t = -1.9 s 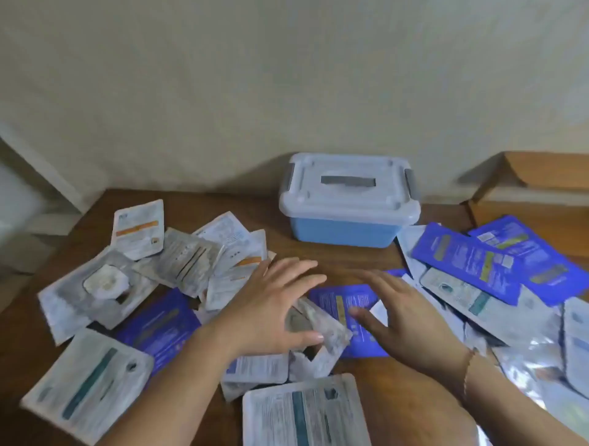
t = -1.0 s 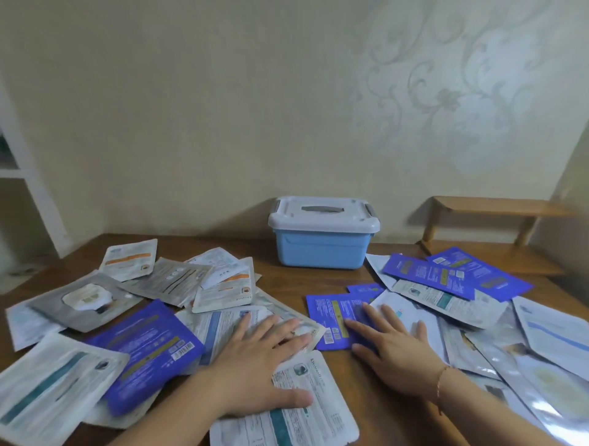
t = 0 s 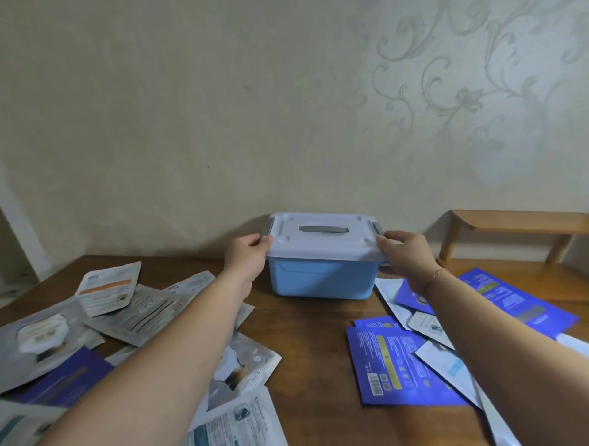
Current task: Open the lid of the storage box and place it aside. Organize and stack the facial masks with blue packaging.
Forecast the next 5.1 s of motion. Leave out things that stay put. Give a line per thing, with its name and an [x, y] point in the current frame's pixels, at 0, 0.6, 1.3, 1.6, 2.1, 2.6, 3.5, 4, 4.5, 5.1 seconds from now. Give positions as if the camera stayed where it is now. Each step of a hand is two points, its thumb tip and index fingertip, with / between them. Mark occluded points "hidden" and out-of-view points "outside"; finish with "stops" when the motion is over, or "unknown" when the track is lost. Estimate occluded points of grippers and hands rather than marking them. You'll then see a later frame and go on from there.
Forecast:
blue plastic storage box: [324, 274] outside outside outside outside outside outside [380, 445] [332, 342] [313, 306]
white box lid with grey handle: [324, 234] [355, 351] outside outside outside outside [480, 356] outside outside outside
blue mask packet: [396, 365] [396, 365] [396, 365] [396, 365] [396, 365] [396, 365] [396, 365] [396, 365] [396, 365] [373, 369]
left hand: [269, 235]/[257, 234] [245, 420]/[241, 360] outside outside outside outside [262, 418]/[290, 413] [266, 369]/[291, 366] [259, 292]/[274, 297] [244, 271]/[253, 276]
right hand: [377, 238]/[379, 237] [493, 388]/[483, 365] outside outside outside outside [531, 376]/[526, 365] unknown

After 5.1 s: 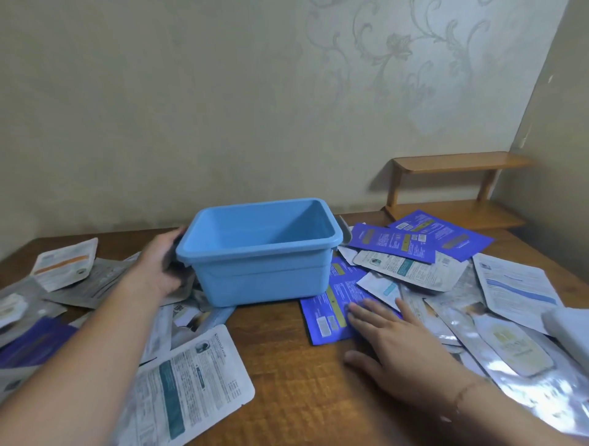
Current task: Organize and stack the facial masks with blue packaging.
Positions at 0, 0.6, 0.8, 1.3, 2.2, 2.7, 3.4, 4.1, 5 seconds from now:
blue plastic storage box: [263, 252] [273, 243] [274, 242] [264, 235] [273, 234] stops
blue mask packet: [333, 308] [344, 346] [342, 347] [358, 383] outside outside outside [282, 434] [256, 424]
blue mask packet: hidden [342, 290] [342, 290] [342, 290] [342, 290] [342, 290] [342, 290] [342, 290] outside
white mask packet with teal stripe: [177, 394] [177, 394] [177, 394] [177, 394] [180, 377] [145, 355] [123, 372] stops
left hand: [195, 227]/[204, 231] [196, 229]/[173, 219] [254, 272]/[191, 215] [239, 256]/[201, 216] outside/[236, 413] [138, 411]/[149, 356] [262, 422]/[247, 353] [253, 387]/[275, 369] [339, 429]/[367, 394]
right hand: [341, 347]/[341, 312] [318, 302]/[330, 289] [315, 306]/[328, 283] [331, 348]/[340, 326] outside outside outside [313, 381]/[322, 356] outside

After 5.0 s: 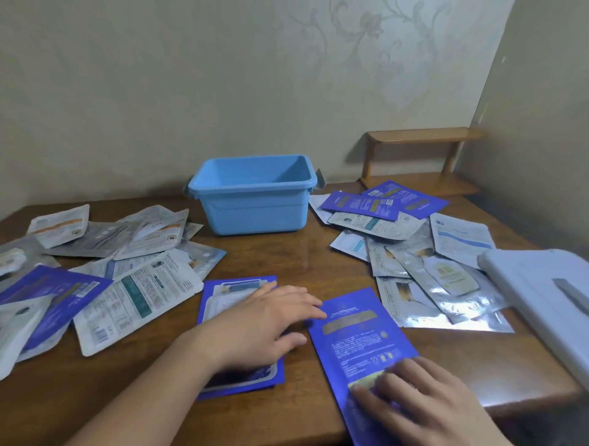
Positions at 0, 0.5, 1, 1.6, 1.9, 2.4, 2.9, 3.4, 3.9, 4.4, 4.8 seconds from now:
blue mask packet: [366, 359] [397, 276] [376, 295] [243, 328] [251, 330] [252, 332] [252, 332] [252, 332] [252, 332] [252, 332] hidden
blue mask packet: [53, 299] [53, 299] [53, 299] [53, 299] [53, 299] [49, 290] [86, 336] [112, 306] [188, 272] [245, 304] [240, 330]
left hand: [308, 331]/[331, 308] [342, 263]/[349, 263] [336, 258]/[333, 244] [218, 284]/[217, 265] [226, 283]/[224, 264] [92, 294]/[80, 280] [51, 381]/[73, 379] [84, 363]/[84, 361] [139, 304]/[132, 318] [208, 359]/[191, 305] [218, 387]/[205, 342]
right hand: [369, 390]/[361, 390] [445, 275]/[431, 270] [419, 308]/[420, 294] [250, 349]/[260, 295] [245, 354]/[246, 310] [120, 299]/[133, 288] [69, 272]/[81, 262] [117, 252]/[114, 250] [207, 216]/[217, 222] [229, 242]/[228, 249] [220, 271]/[223, 271]

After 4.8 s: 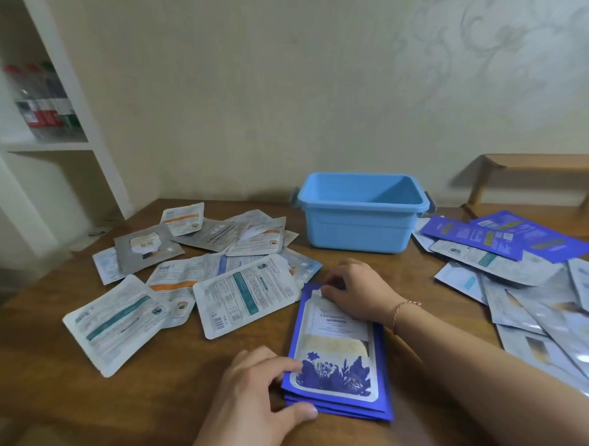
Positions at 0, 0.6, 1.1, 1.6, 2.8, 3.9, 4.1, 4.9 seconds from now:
blue mask packet: [338, 348] [357, 350] [350, 333] [350, 333] [350, 333] [350, 333] hidden hidden
blue mask packet: [472, 236] [472, 236] [472, 236] [480, 235] [514, 294] [359, 339] [358, 346] hidden
left hand: [326, 404]/[313, 354] [363, 410]/[335, 367] [492, 264]/[477, 253] [457, 241]/[447, 226] [446, 255]/[445, 249] [366, 284]/[368, 283] [366, 290]/[366, 287] [514, 243]/[505, 232]
right hand: [320, 284]/[322, 284] [343, 289]/[343, 284] [480, 259]/[479, 251] [514, 254]/[506, 246] [579, 340]/outside [375, 410]/[381, 363] [385, 425]/[392, 392] outside

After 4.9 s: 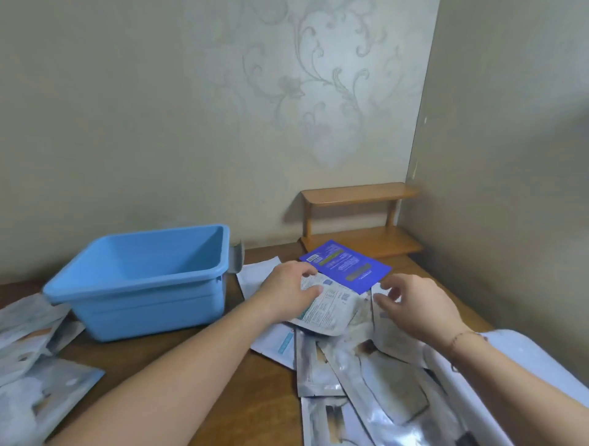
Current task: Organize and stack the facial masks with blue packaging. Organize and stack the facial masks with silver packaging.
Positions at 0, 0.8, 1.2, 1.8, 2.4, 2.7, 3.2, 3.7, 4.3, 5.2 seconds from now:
blue mask packet: [345, 266] [346, 267] [349, 279] [337, 328] outside outside outside stops
left hand: [321, 285]/[316, 272] [304, 260]/[316, 251] [303, 270]/[315, 260] [288, 370]/[299, 365] outside outside outside outside outside outside
right hand: [375, 291]/[379, 289] [384, 278]/[379, 268] [390, 288]/[394, 285] [373, 276]/[381, 271] outside/[167, 410] outside/[172, 376] [32, 420]/[52, 391] outside outside outside

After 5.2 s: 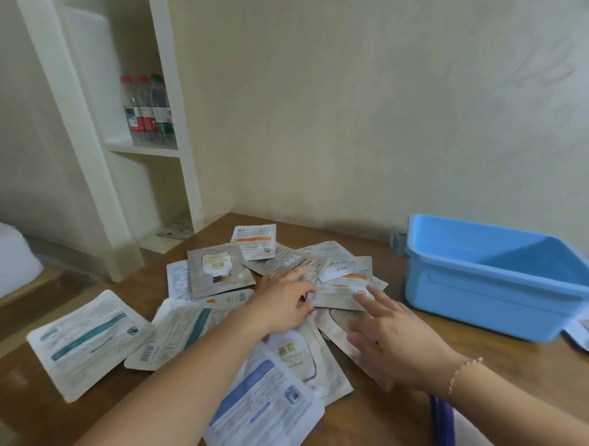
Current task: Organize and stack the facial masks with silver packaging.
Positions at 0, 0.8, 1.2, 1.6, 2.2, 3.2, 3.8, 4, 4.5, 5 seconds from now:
grey mask packet with printed text: [290, 267] [275, 294] [267, 302] [265, 284] hidden hidden hidden hidden hidden hidden
white mask packet with orange stripe: [342, 283] [346, 282] [331, 255] [331, 255] [331, 255] hidden hidden hidden hidden hidden
small white mask packet: [329, 257] [333, 260] [318, 242] [318, 242] [318, 242] hidden hidden hidden hidden hidden
silver mask packet with gold emblem: [359, 336] [359, 332] [356, 335] [357, 336] [350, 346] [432, 364] stops
left hand: [315, 300]/[320, 285] [253, 318]/[277, 323] [242, 329]/[258, 335] [336, 287]/[344, 276] [311, 295]/[307, 285] outside outside outside outside outside
right hand: [346, 333]/[344, 331] [349, 320]/[352, 308] [317, 282]/[331, 278] [334, 364]/[329, 311] [359, 305]/[369, 316] outside outside outside outside outside

